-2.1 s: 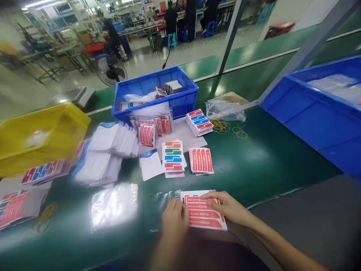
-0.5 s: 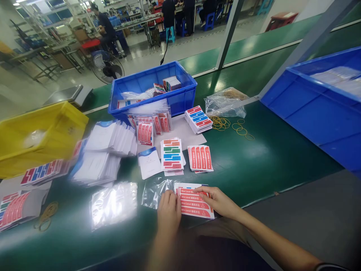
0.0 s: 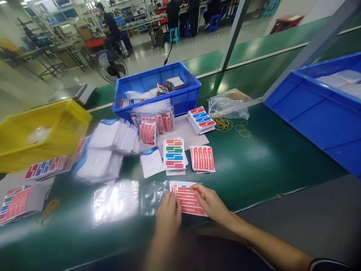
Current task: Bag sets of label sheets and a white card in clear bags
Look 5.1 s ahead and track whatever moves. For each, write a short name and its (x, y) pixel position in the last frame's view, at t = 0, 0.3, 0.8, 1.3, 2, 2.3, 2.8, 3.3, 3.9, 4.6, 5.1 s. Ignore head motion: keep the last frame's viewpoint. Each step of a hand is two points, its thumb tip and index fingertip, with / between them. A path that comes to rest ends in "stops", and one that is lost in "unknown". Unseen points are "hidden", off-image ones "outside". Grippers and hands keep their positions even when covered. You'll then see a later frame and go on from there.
set of red label sheets: (188, 199) (186, 197) (176, 198) (166, 203) (176, 192) (179, 195) (181, 203) (176, 204) (154, 130) (150, 125) (150, 125)
clear plastic bag: (155, 198) (154, 195) (162, 196) (168, 203) (175, 189) (178, 193) (180, 201) (175, 202) (154, 126) (151, 122) (151, 122)
left hand: (177, 200)/(179, 204) (172, 199)/(175, 203) (178, 202)/(182, 207) (179, 200)/(183, 206) (164, 177)/(164, 181) (166, 180)/(166, 187) (173, 184)/(174, 188) (170, 184)/(169, 188) (133, 170)/(133, 165) (132, 170)/(133, 168) (126, 167)/(128, 165)
right hand: (194, 191)/(189, 192) (191, 188)/(187, 187) (186, 190)/(181, 180) (178, 192)/(176, 186) (179, 171)/(182, 174) (179, 176)/(182, 180) (176, 184)/(175, 187) (175, 184)/(175, 188) (154, 123)/(154, 113) (144, 149)/(138, 133) (147, 174)/(149, 170)

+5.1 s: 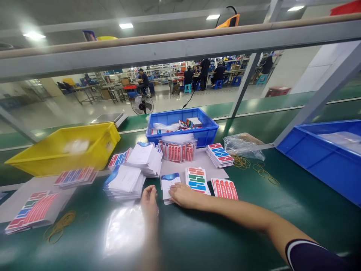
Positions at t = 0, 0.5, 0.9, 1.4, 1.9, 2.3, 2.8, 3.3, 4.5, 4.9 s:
white card with blue edge: (171, 186) (166, 189) (172, 193) (174, 195) (171, 193) (174, 189) (196, 212) (199, 212) hidden hidden
multicolour label sheet: (197, 181) (197, 181) (197, 184) (197, 184) (203, 188) (187, 206) (186, 207) (187, 207) (200, 189) hidden
red label sheet: (226, 190) (226, 190) (226, 190) (226, 190) (226, 190) (226, 190) (225, 193) (224, 193) (200, 208) (200, 219)
left hand: (155, 187)/(153, 186) (164, 188)/(164, 186) (167, 188)/(167, 186) (170, 189)/(170, 188) (165, 187)/(166, 187) (185, 196)/(183, 192) (185, 197)/(182, 194) (188, 198)/(184, 194) unknown
right hand: (170, 199)/(171, 196) (171, 208)/(165, 202) (201, 173)/(200, 171) (202, 174)/(203, 171) (214, 169)/(216, 174) (195, 182)/(197, 186) (227, 204)/(226, 189) (229, 207)/(225, 194) (212, 226)/(203, 214) (213, 227)/(209, 199)

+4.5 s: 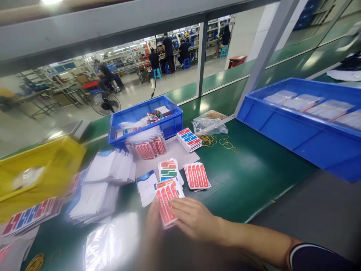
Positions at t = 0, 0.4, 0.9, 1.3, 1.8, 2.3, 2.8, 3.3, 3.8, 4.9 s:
multicolour label sheet: (169, 183) hidden hidden hidden (167, 217) (166, 222) (167, 218) (165, 224) hidden (170, 223)
red label sheet: (169, 203) (171, 212) (173, 224) (170, 226) (167, 232) (171, 233) (173, 231) (170, 235) (171, 237) (175, 235)
clear plastic bag: hidden hidden hidden (112, 239) (113, 237) (155, 219) (157, 218) (158, 218) (158, 219) (168, 237)
right hand: (178, 219)/(169, 210) (182, 216)/(175, 191) (178, 222)/(177, 228) (177, 223)/(176, 228) (175, 222)/(171, 203) (171, 232)/(170, 237) (176, 225)/(176, 236) (173, 230)/(178, 243) (174, 233)/(178, 244) (180, 228)/(183, 238)

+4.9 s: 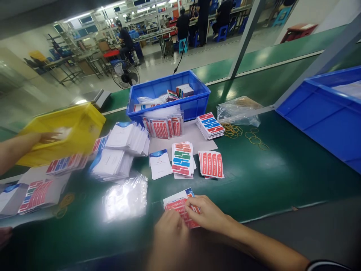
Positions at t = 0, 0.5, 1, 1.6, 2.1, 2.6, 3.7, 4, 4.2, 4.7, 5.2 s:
white card with blue edge: (176, 196) (197, 191) (210, 183) (211, 196) (211, 196) (210, 196) hidden hidden hidden hidden hidden
multicolour label sheet: (179, 199) (193, 193) (208, 185) (213, 201) (212, 200) (211, 200) (200, 198) hidden hidden hidden hidden
red label sheet: (183, 211) (196, 195) (202, 195) (208, 215) (206, 214) (205, 214) (194, 205) (191, 200) (189, 197) (185, 190) (187, 202)
clear plastic bag: (176, 211) (142, 204) (164, 196) (169, 207) (168, 206) (168, 205) (171, 196) (175, 193) (177, 191) (184, 187) (185, 198)
left hand: (180, 218)/(184, 231) (144, 210)/(145, 221) (173, 201)/(176, 206) (188, 206)/(192, 213) (189, 207)/(193, 210) (189, 206)/(194, 210) (194, 209)/(195, 205) unknown
right hand: (188, 206)/(189, 215) (204, 196)/(206, 172) (207, 194)/(201, 190) (214, 210)/(207, 209) (212, 209)/(208, 213) (212, 210)/(207, 211) (202, 204)/(196, 201) unknown

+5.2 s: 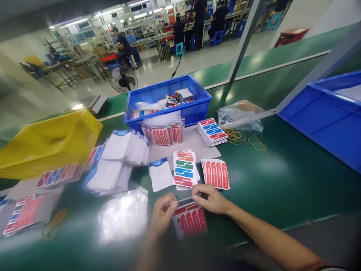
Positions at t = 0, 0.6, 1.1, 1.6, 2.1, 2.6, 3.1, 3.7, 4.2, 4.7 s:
red label sheet: (191, 219) (195, 228) (195, 229) (193, 231) (166, 146) (158, 138) stops
clear plastic bag: (190, 215) (194, 224) (194, 225) (192, 227) (166, 142) (158, 135) stops
white card with blue edge: (161, 174) (161, 174) (161, 174) (161, 174) (161, 174) (160, 173) (154, 175) (155, 187) (155, 184) (159, 174)
multicolour label sheet: (184, 169) (184, 169) (184, 169) (184, 169) (184, 169) (184, 169) (184, 169) (186, 172) (184, 175) (169, 195)
left hand: (177, 202)/(175, 212) (183, 204)/(181, 211) (185, 205)/(185, 211) (184, 205)/(184, 210) (140, 190)/(144, 185) (134, 187)/(139, 184) (136, 184)/(146, 180) (150, 187)/(149, 179) (149, 185)/(150, 181) (165, 194)/(164, 186)
right hand: (192, 197)/(197, 202) (192, 204)/(193, 207) (190, 203)/(191, 207) (189, 207)/(190, 211) (172, 132)/(172, 138) (157, 196)/(153, 178) (157, 191)/(151, 187) (192, 164)/(193, 159) (189, 165)/(194, 166) (171, 176)/(174, 175)

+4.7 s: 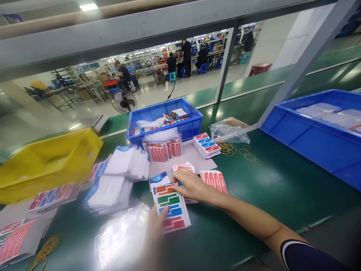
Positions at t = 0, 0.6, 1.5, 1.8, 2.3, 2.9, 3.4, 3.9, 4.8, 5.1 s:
white card with blue edge: (160, 186) (159, 190) hidden hidden hidden hidden (184, 219) (182, 226) (182, 224) (186, 220)
multicolour label sheet: (171, 207) (171, 210) (168, 198) hidden hidden hidden (187, 224) (186, 226) (184, 228) (189, 223)
red label sheet: (214, 181) (213, 185) (180, 209) (184, 218) (187, 237) (192, 236) (191, 242) (195, 247) (192, 241) (195, 242)
clear plastic bag: hidden hidden hidden hidden (125, 233) (133, 222) (156, 215) (180, 218) (176, 238) (179, 243)
left hand: (168, 204)/(165, 199) (169, 205)/(165, 199) (174, 205)/(175, 199) (182, 221)/(184, 212) (160, 216)/(157, 217) (148, 221)/(149, 222) (175, 231)/(172, 246) (189, 239)/(193, 241) (189, 249)/(194, 259) (169, 241)/(171, 256)
right hand: (172, 187)/(175, 185) (221, 203)/(214, 186) (189, 229)/(178, 213) (200, 220)/(192, 198) (193, 234)/(188, 237) (197, 230)/(195, 235) (194, 230)/(186, 229) (193, 235)/(193, 246) (193, 232)/(196, 242) (198, 226)/(197, 235)

